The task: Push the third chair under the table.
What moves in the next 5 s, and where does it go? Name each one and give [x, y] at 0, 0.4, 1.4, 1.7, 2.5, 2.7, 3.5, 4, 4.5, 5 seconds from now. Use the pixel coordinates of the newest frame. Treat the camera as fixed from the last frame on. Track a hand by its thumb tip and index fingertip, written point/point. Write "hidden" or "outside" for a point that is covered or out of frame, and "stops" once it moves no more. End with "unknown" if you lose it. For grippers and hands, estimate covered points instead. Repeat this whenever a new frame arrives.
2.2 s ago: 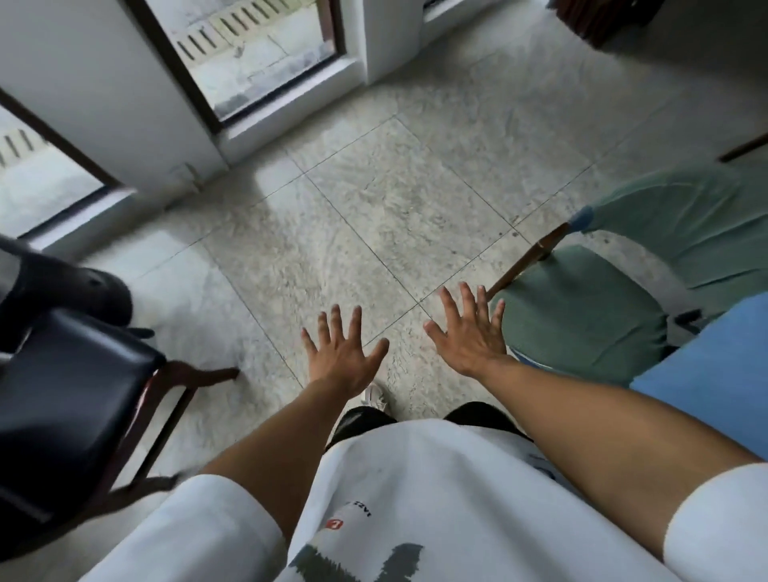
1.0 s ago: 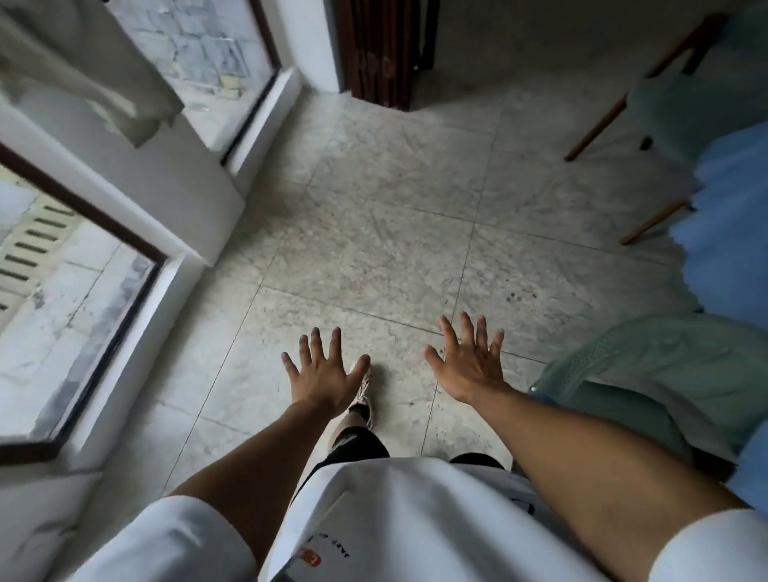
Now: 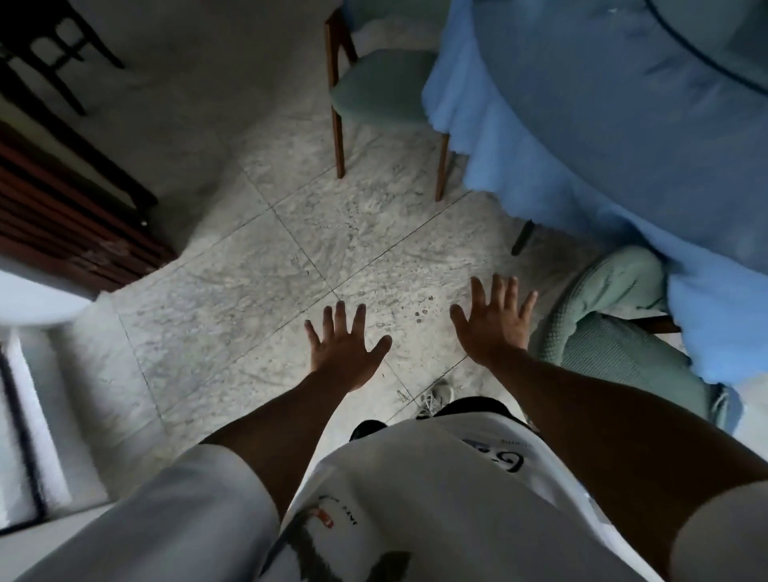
green covered wooden armchair: [624, 348] [624, 348] [628, 384] [633, 390] [618, 398] [623, 406] [699, 476] [714, 477] [725, 437] [747, 418]
left hand: [390, 332]/[363, 299] [478, 268]/[464, 232] [633, 298]/[662, 303] [615, 303]/[635, 321] [587, 333]/[607, 341] [592, 356]/[614, 360] [688, 515]/[688, 469] [733, 548]/[708, 476] outside/[748, 466] outside
right hand: [459, 302]/[483, 274] [540, 273]/[573, 258] [607, 317]/[602, 347] [608, 322]/[601, 347] [583, 352]/[586, 373] [586, 375]/[592, 395] [711, 543]/[728, 549] [748, 561]/[757, 554] outside outside

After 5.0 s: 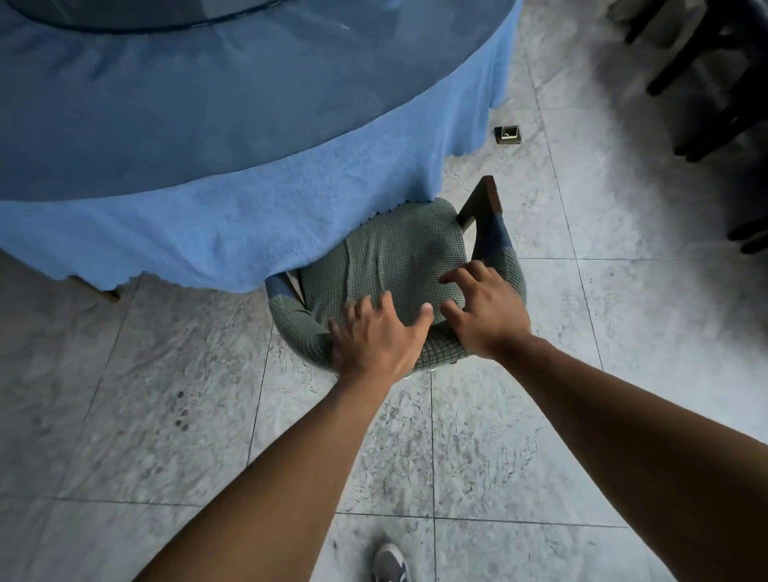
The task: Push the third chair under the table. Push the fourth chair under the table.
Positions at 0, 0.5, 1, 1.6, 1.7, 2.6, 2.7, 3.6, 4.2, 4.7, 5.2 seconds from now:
green covered wooden armchair: [390, 276] [421, 250] [473, 243] [463, 233] [456, 229] [415, 179] [410, 174] [378, 147] [360, 147] [360, 151] [295, 157]
left hand: [430, 304]/[386, 288] [466, 278]/[411, 279] [510, 251]/[457, 259] [474, 251]/[434, 242] [468, 243]/[430, 235] [407, 182]/[377, 172] [399, 175]/[370, 164] [348, 127]/[320, 110] [327, 126]/[307, 116] [334, 133]/[311, 127] [250, 155]/[214, 147]
right hand: [444, 296]/[445, 279] [481, 263]/[472, 249] [520, 236]/[504, 230] [503, 229]/[491, 222] [497, 223]/[484, 214] [438, 163]/[429, 145] [431, 156]/[422, 138] [382, 113]/[373, 98] [367, 113]/[364, 102] [366, 114]/[366, 105] [279, 122]/[287, 104]

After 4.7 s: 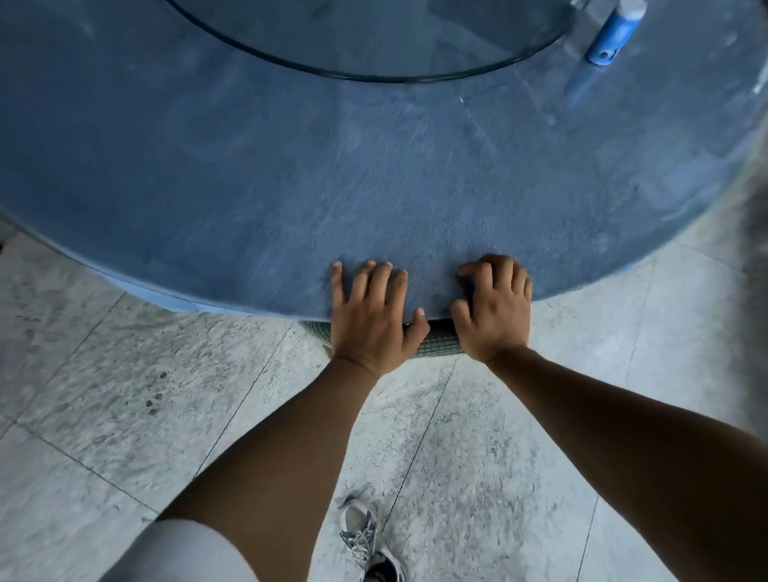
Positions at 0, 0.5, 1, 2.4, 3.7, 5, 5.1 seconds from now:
green covered wooden armchair: [432, 341] [349, 342] hidden hidden hidden hidden hidden
left hand: [413, 310]/[391, 278] [293, 338]/[261, 287] [42, 322]/outside outside outside outside outside
right hand: [462, 299]/[468, 279] [348, 304]/[373, 257] [122, 270]/[170, 226] outside outside outside outside

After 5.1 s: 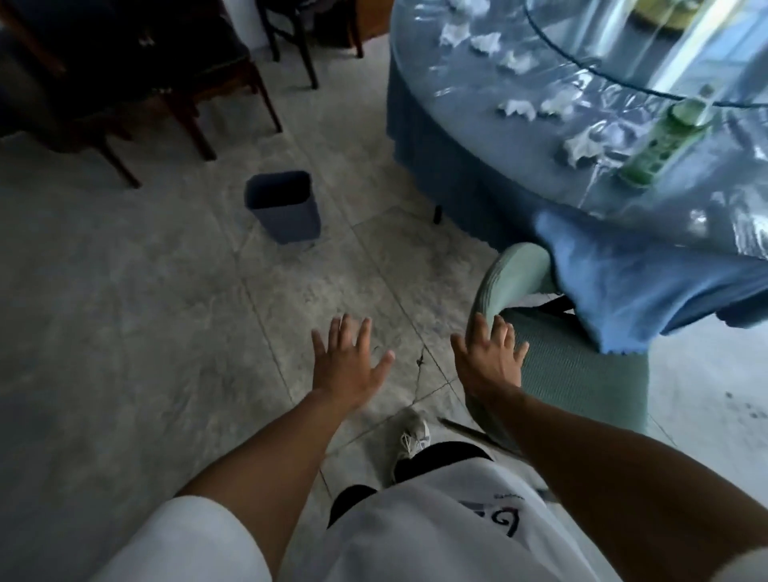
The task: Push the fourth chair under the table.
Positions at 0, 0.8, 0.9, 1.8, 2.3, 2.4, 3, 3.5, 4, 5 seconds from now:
green covered wooden armchair: [558, 354] [559, 371] [554, 369] [541, 365] [543, 390] [540, 397] [511, 429] [541, 407] [590, 370] [632, 315]
left hand: [391, 344]/[366, 311] [509, 240]/[523, 217] [519, 242]/[538, 222] [520, 295]/[535, 300] [502, 353]/[512, 345] [500, 373]/[507, 360] [478, 469]/[468, 437] [524, 431]/[519, 410] [581, 384]/[572, 369] [642, 321]/[630, 296]
right hand: [459, 333]/[481, 317] [517, 277]/[534, 298] [518, 279]/[530, 306] [510, 303]/[498, 318] [503, 367]/[495, 380] [508, 392]/[499, 405] [526, 498]/[521, 509] [580, 468]/[576, 483] [640, 410]/[635, 422] [673, 330]/[673, 322]

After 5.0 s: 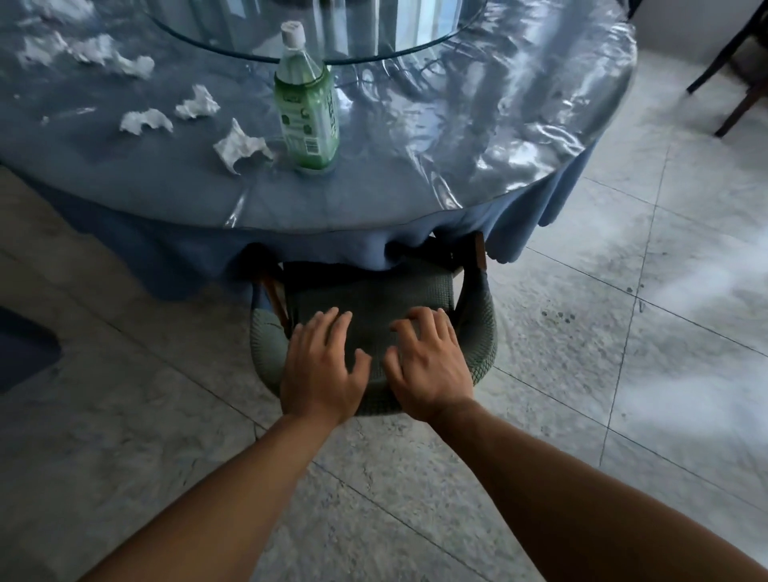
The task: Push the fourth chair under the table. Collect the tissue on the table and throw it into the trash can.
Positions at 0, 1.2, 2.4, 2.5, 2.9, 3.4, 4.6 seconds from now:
green covered wooden armchair: [372, 326] [363, 250] [368, 248] [365, 249] [380, 248] stops
crumpled white tissue: [241, 146] [241, 146] [241, 146] [241, 146] [241, 146] [241, 146] [57, 116]
left hand: [359, 347]/[345, 313] [346, 232]/[333, 200] [345, 218]/[328, 202] [337, 219]/[317, 207] [265, 227]/[236, 219] [129, 198]/[106, 180] [74, 104]/[84, 101]
right hand: [391, 343]/[396, 327] [379, 223]/[381, 215] [378, 208]/[382, 207] [378, 206]/[381, 207] [328, 215]/[333, 205] [212, 189]/[228, 157] [52, 99]/[49, 99]

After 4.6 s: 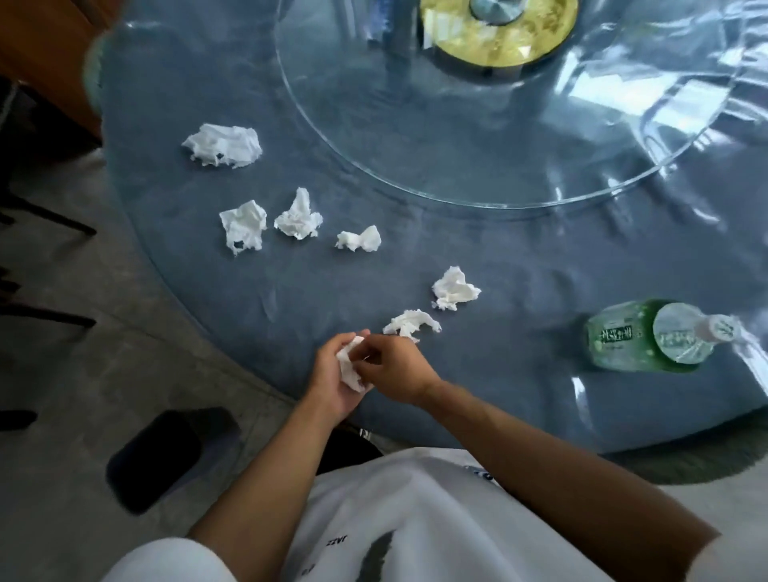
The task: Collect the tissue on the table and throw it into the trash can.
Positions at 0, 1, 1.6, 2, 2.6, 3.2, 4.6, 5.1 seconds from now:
crumpled white tissue: [352, 365] [336, 337] [315, 322] [284, 298] [243, 272] [220, 257] [177, 223] [161, 224]
crumpled white tissue: [412, 323] [338, 330] hidden hidden hidden hidden hidden hidden
crumpled white tissue: [455, 288] [455, 288] [440, 285] [283, 270] hidden hidden hidden hidden
crumpled white tissue: [359, 239] [359, 239] [359, 239] [359, 239] [352, 249] [218, 240] hidden hidden
crumpled white tissue: [244, 226] [244, 226] [244, 226] [244, 226] [244, 226] [244, 226] [234, 218] [192, 209]
left hand: [356, 341]/[368, 337] [360, 308]/[363, 311] [327, 305]/[333, 296] [298, 253]/[301, 267] [248, 264]/[256, 249] [234, 225]/[239, 227] [176, 210]/[182, 205] [159, 197]/[177, 201]
right hand: [359, 362]/[353, 360] [356, 327]/[340, 320] [435, 297]/[433, 298] [278, 281]/[273, 282] [353, 253]/[358, 248] [223, 239]/[221, 243] [224, 223]/[235, 212] [190, 212]/[196, 202]

